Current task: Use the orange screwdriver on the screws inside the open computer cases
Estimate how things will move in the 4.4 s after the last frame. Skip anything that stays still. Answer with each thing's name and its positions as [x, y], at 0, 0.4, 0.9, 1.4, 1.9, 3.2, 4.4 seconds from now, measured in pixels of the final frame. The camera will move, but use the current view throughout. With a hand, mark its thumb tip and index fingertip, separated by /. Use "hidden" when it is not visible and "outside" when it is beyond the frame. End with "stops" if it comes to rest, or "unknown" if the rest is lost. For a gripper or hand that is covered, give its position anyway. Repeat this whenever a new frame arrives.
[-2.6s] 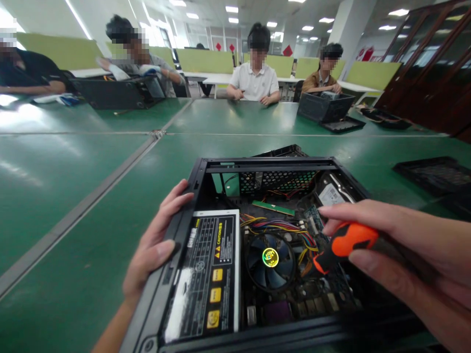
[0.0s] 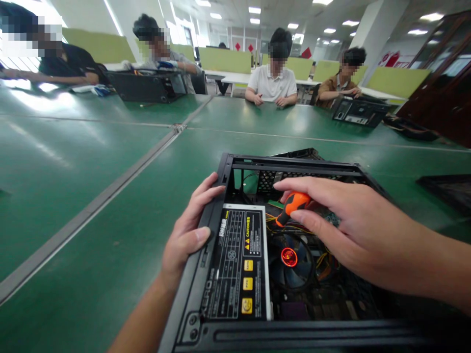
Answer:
orange and black screwdriver: [291, 208] [289, 210] [282, 209] outside [457, 312] [289, 242] [302, 240]
open black computer case: [294, 253] [294, 253] [300, 251] [355, 275] [340, 286] hidden outside
left hand: [210, 233]/[225, 193] [209, 231]/[224, 192] [208, 228]/[223, 191] [298, 246]/[275, 230] [308, 258]/[293, 251] unknown
right hand: [296, 209]/[275, 189] [293, 213]/[273, 193] [284, 220]/[258, 194] outside [444, 283]/[385, 228] [269, 205]/[258, 209] [300, 233]/[289, 243]

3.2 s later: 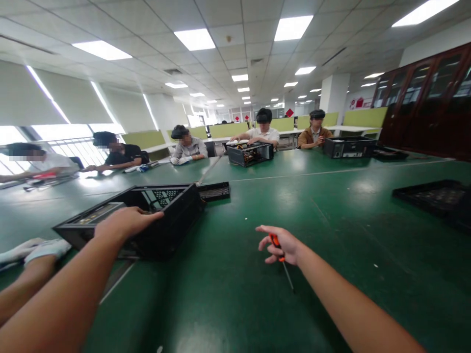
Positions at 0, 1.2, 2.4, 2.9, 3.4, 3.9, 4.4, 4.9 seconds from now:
orange and black screwdriver: [280, 255] [289, 251] [275, 236] [280, 243] [280, 245] [280, 245] [281, 240] [283, 242]
right hand: [261, 227]/[255, 232] [284, 243]/[282, 257] [290, 240]/[288, 244] [295, 237]/[291, 238] [298, 241]/[295, 242] [299, 243]/[297, 244] [297, 246]/[295, 248] [302, 245]/[300, 248]

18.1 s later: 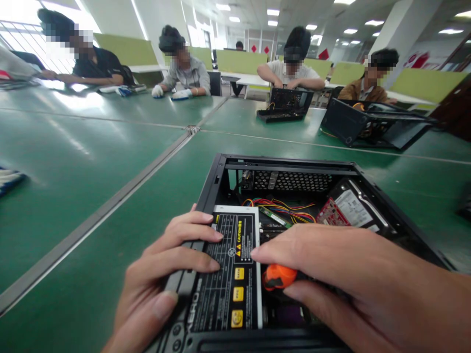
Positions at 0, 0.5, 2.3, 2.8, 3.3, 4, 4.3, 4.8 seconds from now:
orange and black screwdriver: [278, 277] [282, 208] [352, 315] [200, 270] [352, 280] [331, 290] [306, 257] [298, 249]
left hand: [184, 296]/[214, 274] [185, 297]/[214, 274] [231, 224]/[222, 229] [185, 182]/[176, 172] [171, 189]/[164, 158] [314, 278]/[320, 263] [303, 248]/[294, 248] [290, 230]/[288, 227]
right hand: [292, 289]/[257, 281] [294, 213]/[270, 192] [339, 300]/[323, 228] [152, 230]/[185, 202] [333, 250]/[314, 232] [316, 274]/[295, 255] [317, 261]/[299, 264] [318, 273]/[301, 279]

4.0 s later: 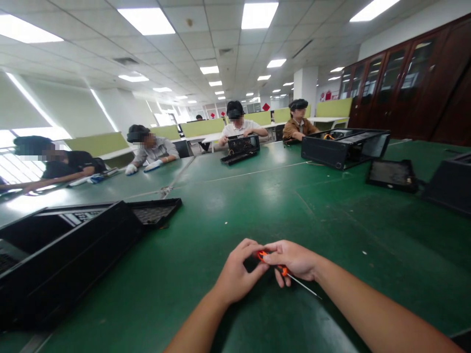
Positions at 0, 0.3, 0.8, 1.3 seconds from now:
orange and black screwdriver: [280, 268] [259, 251] [251, 247] [265, 256]
left hand: [266, 264]/[269, 252] [252, 244]/[251, 250] [239, 235]/[244, 236] [249, 242]/[252, 237]
right hand: [263, 258]/[254, 255] [264, 251]/[259, 261] [264, 257]/[262, 271] [265, 264]/[263, 266]

